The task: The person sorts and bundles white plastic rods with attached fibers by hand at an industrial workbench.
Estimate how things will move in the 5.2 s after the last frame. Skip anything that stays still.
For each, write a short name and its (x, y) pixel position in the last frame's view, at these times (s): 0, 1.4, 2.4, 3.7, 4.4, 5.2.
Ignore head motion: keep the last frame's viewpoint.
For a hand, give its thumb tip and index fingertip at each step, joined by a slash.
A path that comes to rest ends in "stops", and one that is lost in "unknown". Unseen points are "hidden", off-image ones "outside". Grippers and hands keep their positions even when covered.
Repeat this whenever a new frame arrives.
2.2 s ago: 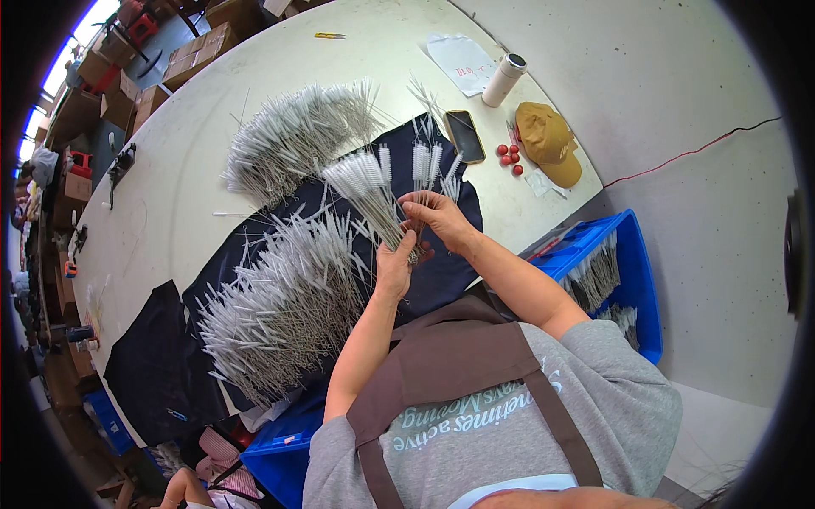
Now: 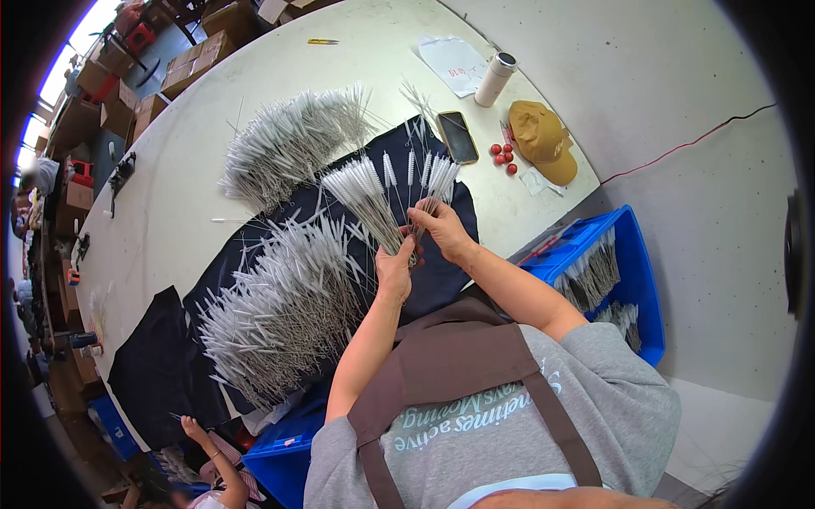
bundle of white-bristled wire brushes: (373, 207) (366, 207) (347, 219) (349, 218) (340, 210) (319, 244)
left hand: (413, 236)/(407, 229) (415, 230)/(409, 227) (394, 235)/(391, 234) (385, 246)/(388, 238) (374, 235)/(379, 228) (358, 268)/(355, 267)
right hand: (417, 207)/(414, 209) (405, 198)/(416, 196) (398, 198)/(397, 205) (374, 213)/(375, 215) (371, 201)/(374, 202) (350, 235)/(356, 243)

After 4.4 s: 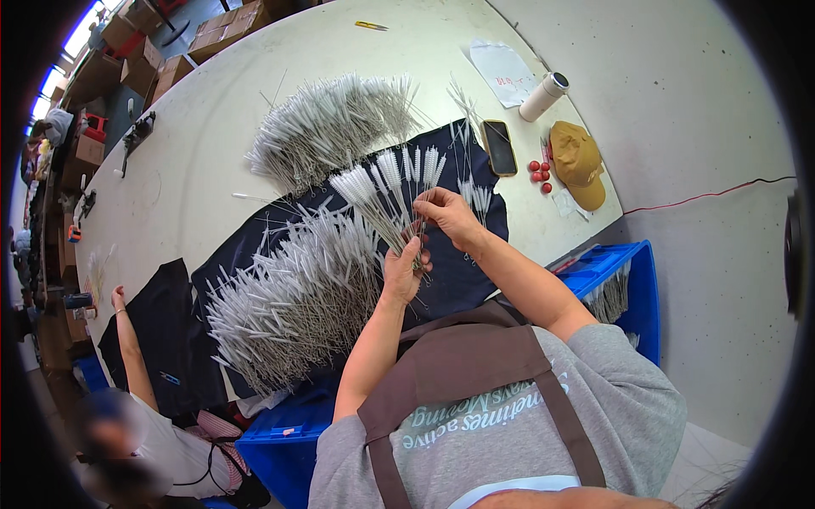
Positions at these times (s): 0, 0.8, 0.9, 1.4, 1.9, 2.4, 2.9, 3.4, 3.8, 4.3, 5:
bundle of white-bristled wire brushes: (383, 207) (355, 238) (344, 246) (296, 320) (304, 291) (382, 234) (401, 218) (411, 207) (399, 211) (386, 214) (399, 213)
left hand: (416, 239)/(419, 231) (394, 269)/(390, 267) (386, 274)/(385, 270) (334, 322)/(338, 315) (349, 312)/(349, 302) (417, 260)/(415, 254) (439, 236)/(433, 233) (453, 226)/(452, 223) (436, 232)/(439, 230) (428, 235)/(430, 234) (440, 245)/(439, 242)
right hand: (418, 203)/(419, 204) (390, 234)/(394, 243) (389, 229)/(389, 239) (341, 240)/(345, 250) (336, 296)/(334, 286) (419, 245)/(419, 242) (449, 224)/(450, 222) (456, 212)/(455, 211) (443, 213)/(437, 215) (446, 211)/(449, 214) (436, 219)/(440, 217)

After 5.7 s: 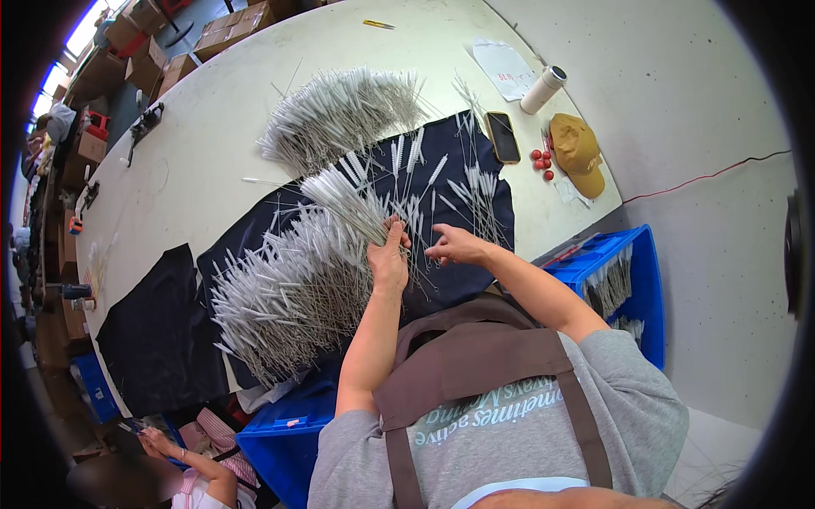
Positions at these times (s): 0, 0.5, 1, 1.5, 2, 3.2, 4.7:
bundle of white-bristled wire brushes: (352, 206) (356, 202) (347, 212) (394, 195) (414, 190) (400, 196) (414, 188)
left hand: (397, 222)/(397, 219) (406, 220)/(401, 216) (397, 224)/(396, 220) (432, 227)/(432, 225) (445, 226)/(447, 225) (444, 221)/(439, 219) (448, 211)/(447, 212)
right hand: (431, 244)/(429, 235) (429, 192)/(430, 190) (464, 157)/(461, 166) (424, 218)/(421, 203) (440, 204)/(436, 204) (444, 196)/(441, 203) (459, 183)/(451, 189)

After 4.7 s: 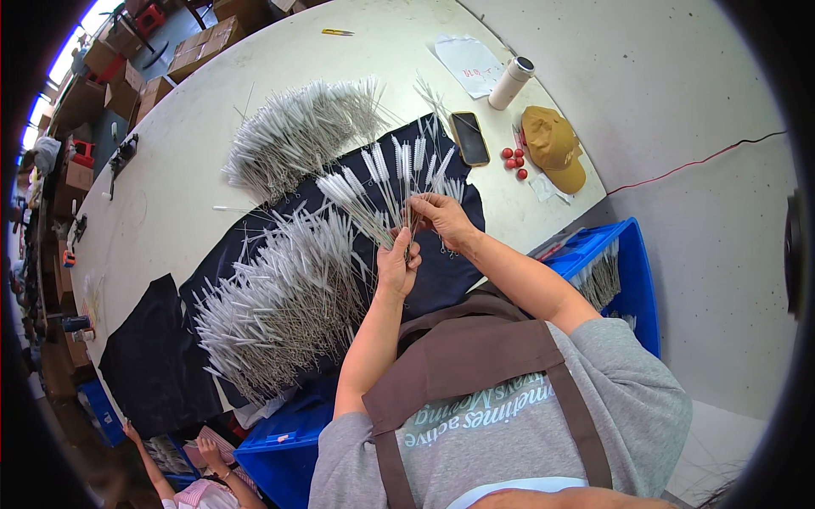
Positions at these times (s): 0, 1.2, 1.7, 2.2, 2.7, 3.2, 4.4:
bundle of white-bristled wire brushes: (369, 209) (384, 216) (387, 217) (375, 219) (368, 214) (352, 224) (357, 245)
left hand: (406, 229)/(406, 230) (418, 245)/(422, 246) (417, 245)/(425, 245) (415, 243)/(420, 234) (405, 239)/(406, 234) (397, 241)/(400, 238) (381, 273)/(384, 264)
right hand: (415, 199)/(409, 205) (425, 212)/(421, 214) (428, 213)/(426, 216) (418, 213)/(421, 216) (403, 224)/(403, 228) (400, 220)/(399, 225) (434, 208)/(449, 200)

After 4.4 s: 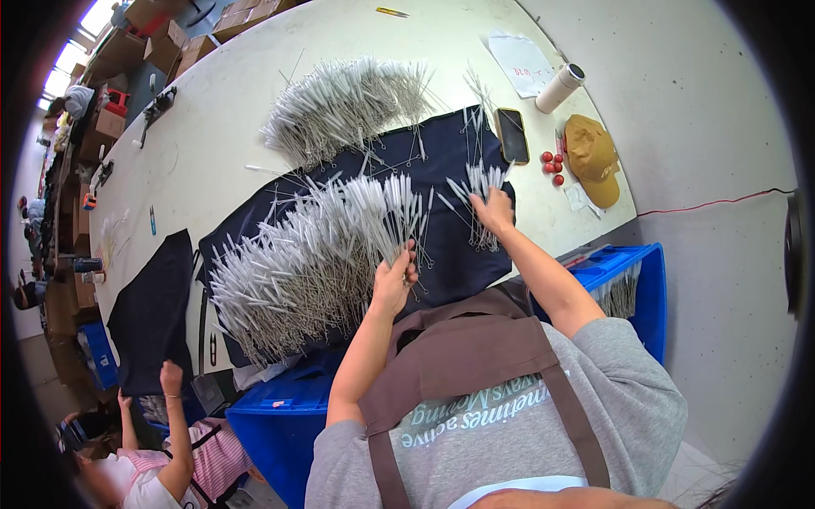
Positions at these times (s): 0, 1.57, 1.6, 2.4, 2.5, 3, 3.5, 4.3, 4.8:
bundle of white-bristled wire brushes: (388, 221) (346, 213) (346, 213) (353, 220) (349, 221) (348, 211) (383, 190) (363, 194) (375, 193)
left hand: (408, 253)/(413, 245) (378, 235)/(379, 231) (379, 236)/(379, 231) (386, 242)/(387, 240) (385, 242)/(386, 240) (384, 238)/(388, 233) (409, 228)/(413, 229) (395, 223)/(405, 219) (403, 229)/(414, 228)
right hand: (470, 199)/(485, 193) (385, 213)/(382, 212) (384, 213)/(381, 213) (388, 221)/(385, 224) (390, 221)/(387, 223) (403, 227)/(405, 229) (396, 211)/(396, 207) (415, 188)/(411, 194) (406, 204)/(408, 207)

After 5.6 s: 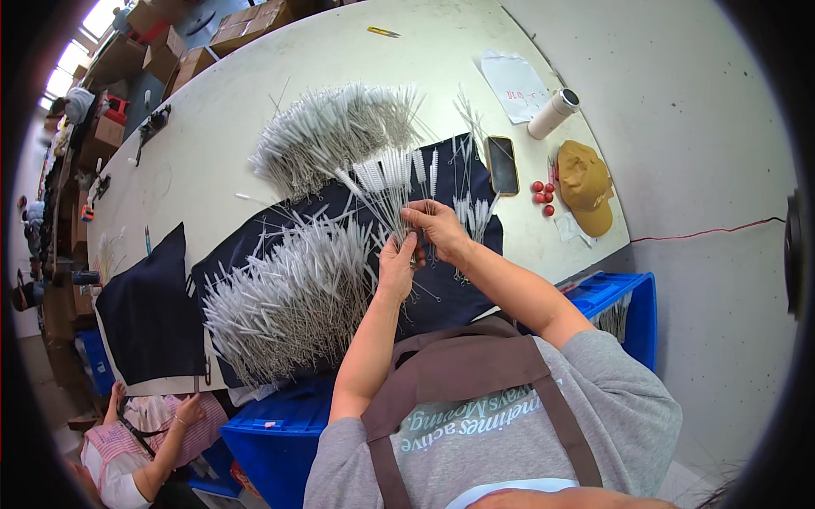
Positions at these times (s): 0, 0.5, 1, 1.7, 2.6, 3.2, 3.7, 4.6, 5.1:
bundle of white-bristled wire brushes: (387, 197) (378, 194) (350, 206) (342, 217) (331, 235) (342, 221) (330, 220) (322, 212) (310, 199)
left hand: (412, 234)/(414, 235) (403, 230)/(404, 228) (381, 238)/(382, 238) (375, 244)/(372, 244) (367, 268)/(361, 265) (371, 254)/(375, 251) (348, 255)/(366, 248) (353, 240)/(354, 235) (345, 223)/(347, 220)
right hand: (406, 210)/(407, 208) (410, 199)/(403, 207) (400, 208)/(393, 209) (384, 232)/(378, 232) (361, 232)/(358, 233) (369, 222)/(374, 223) (379, 227)/(380, 228) (350, 211)/(356, 211) (347, 196)/(351, 197)

